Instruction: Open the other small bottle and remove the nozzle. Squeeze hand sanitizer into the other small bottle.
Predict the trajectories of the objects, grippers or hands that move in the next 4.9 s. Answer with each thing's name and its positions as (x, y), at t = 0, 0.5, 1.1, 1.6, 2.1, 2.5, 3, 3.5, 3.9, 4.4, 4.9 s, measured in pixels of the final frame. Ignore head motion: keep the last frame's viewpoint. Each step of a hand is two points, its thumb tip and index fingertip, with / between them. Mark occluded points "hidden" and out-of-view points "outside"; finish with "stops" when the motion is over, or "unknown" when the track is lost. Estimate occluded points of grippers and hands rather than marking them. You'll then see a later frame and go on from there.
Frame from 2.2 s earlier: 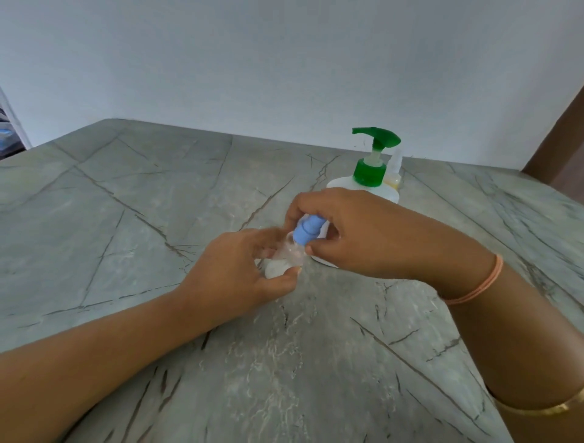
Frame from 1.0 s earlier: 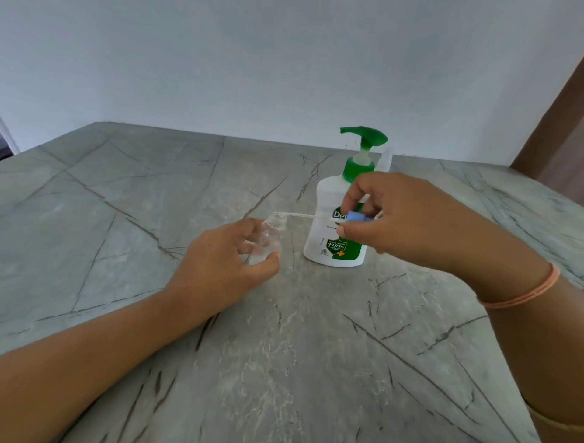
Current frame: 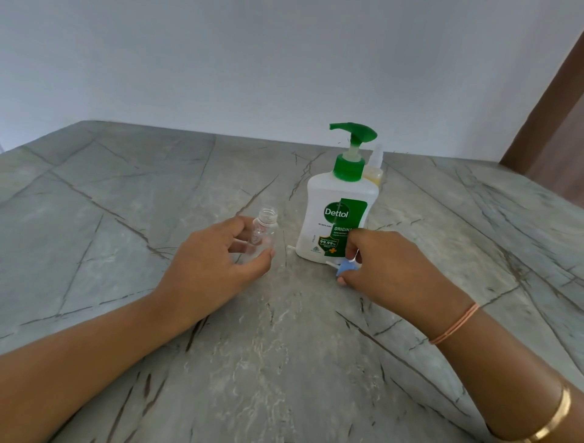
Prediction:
small clear plastic bottle: (261, 239) (262, 240) (265, 241) (265, 241) (266, 240) (267, 228) (290, 174) (297, 147) (291, 143) stops
blue spray nozzle with dip tube: (347, 269) (345, 275) (338, 271) (332, 266) (334, 270) stops
left hand: (279, 252)/(273, 228) (280, 254)/(272, 227) (285, 255)/(275, 229) (285, 256)/(274, 225) (285, 256)/(273, 223) (295, 245)/(278, 218) (308, 189)/(301, 163) (316, 162)/(311, 127) (302, 164)/(290, 123) (295, 162)/(289, 121) (298, 164)/(287, 126)
right hand: (336, 255)/(344, 245) (334, 259)/(345, 242) (330, 252)/(340, 245) (324, 248)/(332, 244) (331, 240)/(342, 239) (370, 163)/(373, 164) (345, 140)/(347, 114) (343, 129)/(344, 125) (352, 137)/(347, 129) (351, 136)/(344, 128) (352, 143)/(346, 139)

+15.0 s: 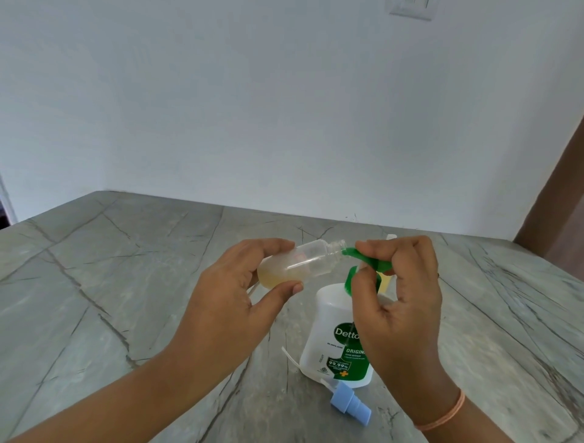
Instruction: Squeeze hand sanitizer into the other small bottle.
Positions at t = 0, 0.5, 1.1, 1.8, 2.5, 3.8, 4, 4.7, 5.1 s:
left hand: (305, 290)/(301, 247) (308, 292)/(302, 250) (307, 292)/(301, 251) (308, 290)/(304, 243) (312, 286)/(301, 243) (307, 295)/(304, 247) (307, 296)/(304, 248) (308, 296)/(303, 250) (317, 294)/(307, 250)

